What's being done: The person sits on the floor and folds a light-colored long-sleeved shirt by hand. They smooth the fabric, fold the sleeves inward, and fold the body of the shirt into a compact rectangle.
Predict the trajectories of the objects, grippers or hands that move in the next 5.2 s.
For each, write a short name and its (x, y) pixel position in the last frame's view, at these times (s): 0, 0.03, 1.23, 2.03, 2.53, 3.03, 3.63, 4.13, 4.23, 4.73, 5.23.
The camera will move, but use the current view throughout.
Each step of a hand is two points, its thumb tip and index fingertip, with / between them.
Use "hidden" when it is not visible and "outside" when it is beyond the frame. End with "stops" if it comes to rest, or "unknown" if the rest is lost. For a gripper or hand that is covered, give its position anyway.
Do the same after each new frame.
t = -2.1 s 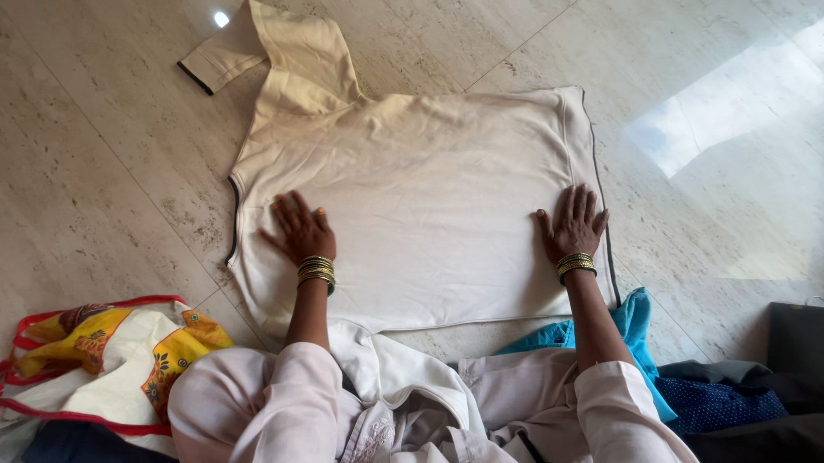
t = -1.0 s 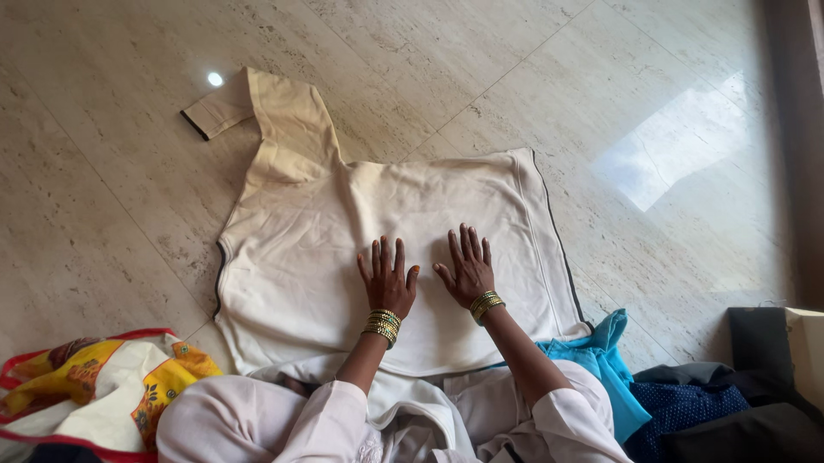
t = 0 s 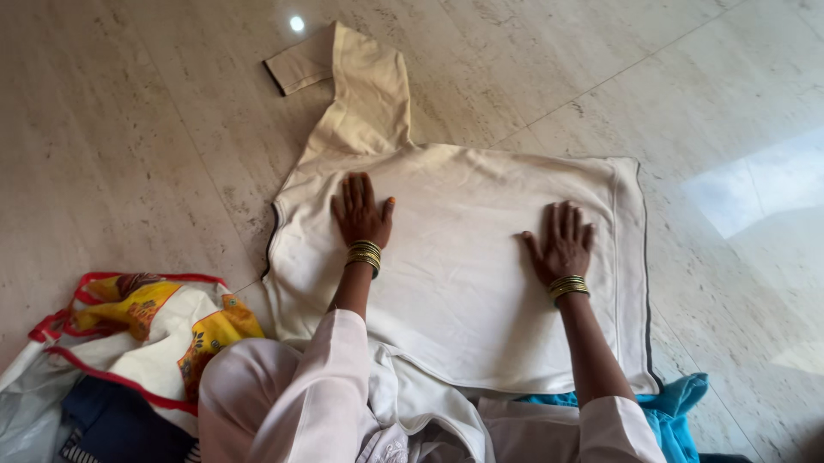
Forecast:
cream long-sleeved shirt with dark trim: (453, 251) (455, 251) (451, 225) (455, 230) (454, 237) (457, 224) (463, 216) (463, 223) (461, 227) (471, 221) (469, 218)
left hand: (390, 197)/(360, 173) (379, 194)/(349, 171) (465, 272)/(447, 235) (480, 276)/(466, 238) (361, 225)/(326, 199) (458, 257)/(435, 218) (471, 269)/(461, 231) (408, 258)/(370, 228) (411, 259)/(373, 228) (470, 311)/(445, 261) (452, 310)/(422, 260)
right hand: (525, 234)/(557, 202) (533, 232)/(567, 202) (483, 300)/(497, 257) (477, 293)/(493, 251) (502, 271)/(533, 234) (512, 270)/(539, 238) (569, 261)/(606, 238) (566, 297)/(597, 268) (597, 302)/(628, 281) (560, 330)/(558, 324) (584, 325)/(580, 323)

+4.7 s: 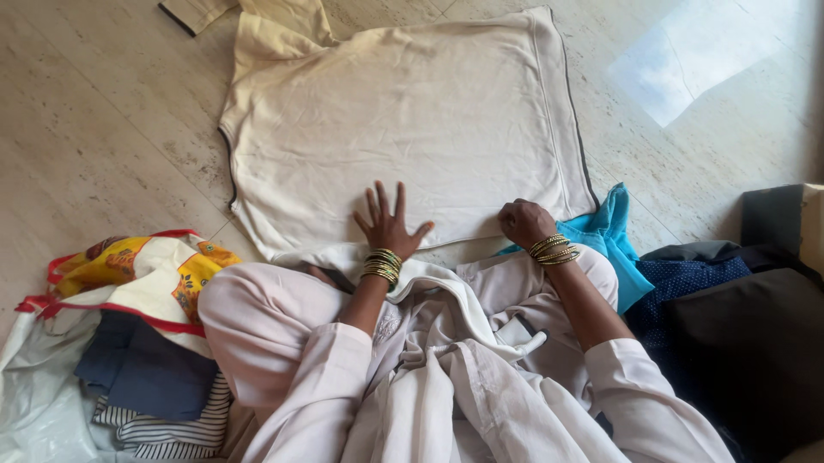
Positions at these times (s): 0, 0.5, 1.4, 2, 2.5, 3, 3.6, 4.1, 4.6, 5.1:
cream long-sleeved shirt with dark trim: (406, 135) (403, 133) (394, 143) (391, 134) (391, 137) (398, 141) (396, 145) (396, 145) (396, 133) (386, 126)
left hand: (426, 221)/(391, 180) (410, 225)/(369, 185) (352, 182)/(325, 161) (404, 160)/(387, 131) (393, 148)/(370, 119) (337, 134)/(313, 108) (352, 168)/(324, 144) (270, 181)/(234, 180) (405, 174)/(388, 144) (325, 158)/(298, 134)
right hand: (511, 217)/(508, 213) (531, 208)/(527, 207) (482, 168)/(509, 139) (435, 157)/(443, 124) (447, 145)/(459, 112) (504, 123)/(529, 94) (406, 181)/(419, 143) (433, 163)/(456, 131) (420, 181)/(432, 145) (481, 145)/(510, 115)

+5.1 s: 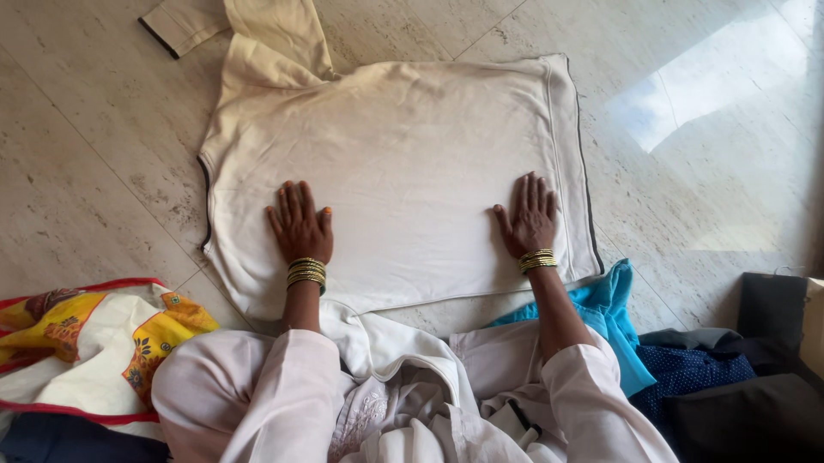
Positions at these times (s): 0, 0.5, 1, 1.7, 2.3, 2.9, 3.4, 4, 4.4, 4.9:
cream long-sleeved shirt with dark trim: (397, 180) (400, 182) (412, 183) (411, 182) (408, 194) (407, 167) (405, 171) (403, 167) stops
left hand: (328, 208)/(301, 181) (417, 233)/(404, 200) (399, 213)/(381, 180) (312, 290)/(302, 262) (298, 298)/(300, 292) (281, 215)/(276, 211) (337, 208)/(331, 187) (431, 244)/(413, 210) stops
right hand: (496, 207)/(529, 177) (445, 237)/(463, 197) (493, 206)/(525, 176) (543, 270)/(561, 246) (572, 266)/(573, 254) (576, 186)/(584, 187) (489, 207)/(507, 177) (463, 232)/(478, 193) (536, 201)/(571, 174) (521, 207)/(555, 178)

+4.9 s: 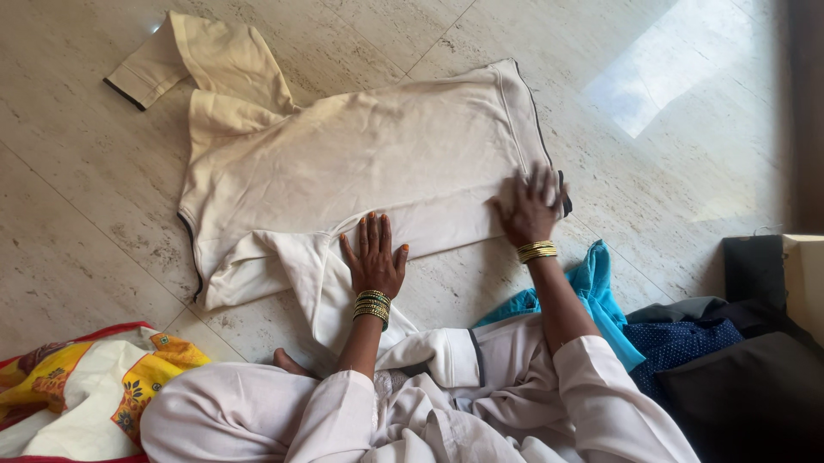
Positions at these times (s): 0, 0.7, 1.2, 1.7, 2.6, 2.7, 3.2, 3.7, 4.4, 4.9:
cream long-sleeved shirt with dark trim: (371, 174) (367, 176) (367, 173) (371, 178) (352, 195) (352, 193) (377, 191) (379, 186) (383, 181) (365, 189)
left hand: (404, 246)/(383, 215) (403, 247)/(381, 216) (404, 245)/(382, 214) (410, 237)/(386, 207) (278, 252)/(277, 252) (270, 256)/(266, 256) (316, 299)/(292, 275) (398, 254)/(378, 223) (424, 244)/(401, 214) (388, 241)/(352, 220)
right hand: (493, 201)/(521, 169) (440, 232)/(434, 219) (438, 225)/(445, 192) (422, 227)/(430, 189) (440, 197)/(427, 182) (472, 156)/(479, 127) (431, 262)/(435, 245) (408, 267)/(412, 226) (480, 224)/(489, 192) (496, 211)/(528, 185)

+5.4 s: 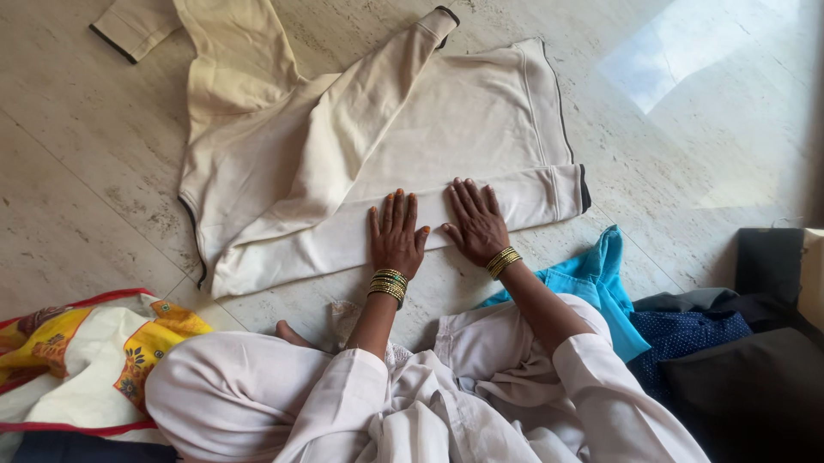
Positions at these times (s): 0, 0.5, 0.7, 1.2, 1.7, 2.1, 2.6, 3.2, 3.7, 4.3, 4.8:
cream long-sleeved shirt with dark trim: (380, 165) (374, 168) (372, 166) (382, 165) (367, 186) (380, 183) (375, 188) (373, 174) (379, 170) (378, 160) (371, 171)
left hand: (428, 227)/(411, 194) (368, 228)/(346, 198) (396, 228)/(374, 196) (398, 230)/(380, 195) (362, 251)/(322, 234) (276, 252)/(234, 270) (297, 258)/(260, 263) (372, 236)/(357, 222) (327, 238)/(325, 235) (380, 229)/(371, 218) (427, 221)/(412, 190)
right hand: (444, 225)/(454, 184) (493, 198)/(521, 166) (476, 202)/(493, 169) (478, 203)/(499, 167) (390, 250)/(389, 213) (413, 237)/(426, 195) (402, 253)/(400, 228) (400, 255)/(389, 234) (486, 209)/(483, 193) (528, 188)/(525, 190) (449, 218)/(457, 181)

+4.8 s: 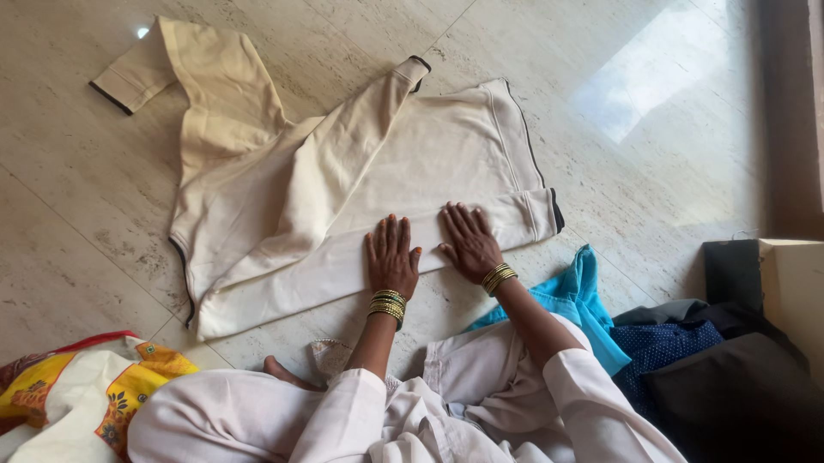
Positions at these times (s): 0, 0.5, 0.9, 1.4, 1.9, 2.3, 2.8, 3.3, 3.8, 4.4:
left hand: (419, 247)/(403, 217) (357, 240)/(324, 220) (411, 245)/(393, 213) (357, 258)/(326, 232) (358, 256)/(325, 231) (355, 258)/(323, 234) (369, 259)/(339, 241) (282, 263)/(291, 273) (288, 286)/(252, 293) (345, 246)/(323, 224)
right hand: (441, 243)/(448, 206) (481, 214)/(507, 184) (443, 238)/(456, 199) (448, 233)/(465, 196) (424, 161)/(427, 145) (412, 110)/(411, 89) (531, 221)/(523, 208) (535, 231)/(524, 227) (530, 222)/(521, 215) (435, 255)/(447, 217)

